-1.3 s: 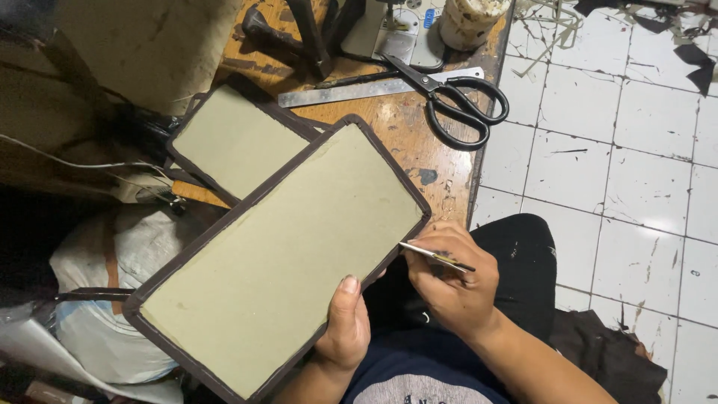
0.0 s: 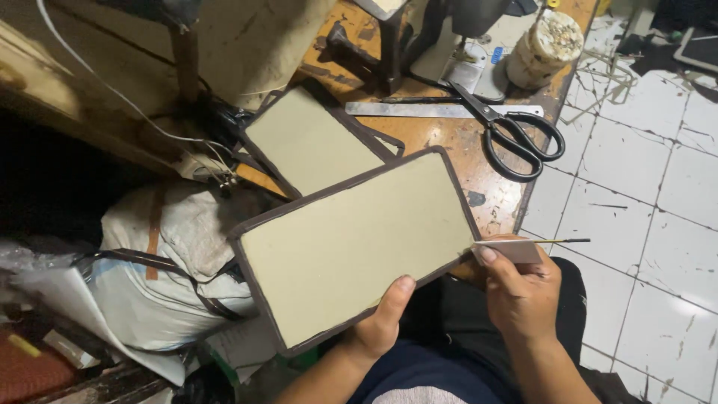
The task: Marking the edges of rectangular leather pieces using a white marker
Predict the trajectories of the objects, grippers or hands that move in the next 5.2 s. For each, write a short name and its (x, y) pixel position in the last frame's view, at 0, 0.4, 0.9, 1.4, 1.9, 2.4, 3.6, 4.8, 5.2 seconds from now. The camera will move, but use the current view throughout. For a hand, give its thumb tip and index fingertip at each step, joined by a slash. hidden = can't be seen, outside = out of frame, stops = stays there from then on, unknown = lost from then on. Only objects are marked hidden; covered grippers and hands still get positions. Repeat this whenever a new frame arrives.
beige leather panel with brown border: (357, 249) (373, 232) (408, 235) (392, 224) (393, 226) (329, 207) (336, 174) (348, 211) (344, 219)
stack of beige brown-edged leather panels: (320, 151) (320, 151) (320, 151) (320, 151) (320, 151) (320, 151) (320, 151) (277, 196) (278, 207)
small white card with thin marker stick: (510, 251) (498, 248) (545, 222) (559, 228) (553, 231) (511, 235) (499, 170) outside outside
left hand: (406, 281)/(393, 246) (401, 274)/(398, 256) (308, 284)/(341, 253) (329, 279)/(327, 242) (327, 281)/(325, 242) (269, 274)/(277, 238) (323, 233)/(315, 220) (335, 275)/(327, 231) (330, 265)/(321, 242)
right hand: (485, 250)/(490, 242) (481, 249)/(480, 243) (519, 228)/(523, 222) (527, 224)/(529, 220) (520, 229)/(523, 228) (485, 240)/(488, 238) (499, 185)/(500, 173) (388, 204)/(395, 168) (366, 208)/(367, 175)

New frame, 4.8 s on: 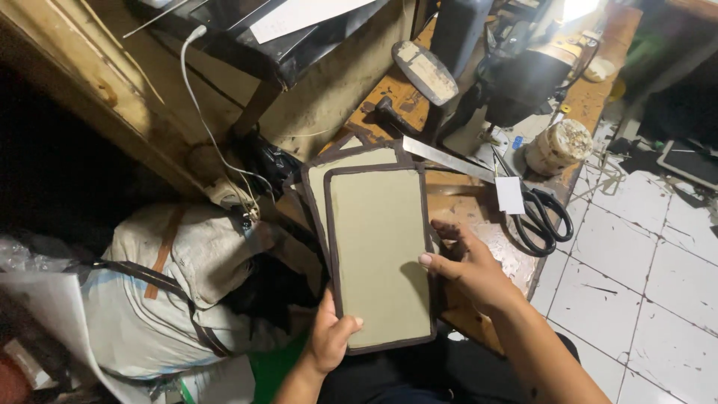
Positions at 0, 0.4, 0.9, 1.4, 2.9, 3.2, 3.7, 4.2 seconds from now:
beige leather panel with brown border: (380, 258) (374, 265) (350, 277) (350, 291) (382, 253) (388, 249) (382, 248) (411, 271)
stack of beige brown-edged leather panels: (328, 236) (323, 244) (305, 241) (292, 251) (325, 219) (333, 217) (333, 220) (356, 234)
black-handled scissors: (532, 209) (532, 209) (557, 212) hidden (535, 187) stops
steel ruler: (466, 167) (466, 167) (466, 167) (451, 210) (466, 202) stops
left hand: (358, 318)/(354, 274) (354, 307)/(347, 283) (340, 321)/(323, 287) (330, 341)/(317, 305) (348, 278)/(349, 269) (348, 272)/(338, 261) (354, 277)/(348, 266) (373, 319)/(354, 284)
right hand: (424, 257)/(428, 225) (400, 257)/(400, 228) (519, 219)/(552, 205) (499, 194)/(518, 163) (462, 93)/(469, 88) (491, 174)/(498, 195) (462, 275)/(469, 281) (450, 301)/(444, 271)

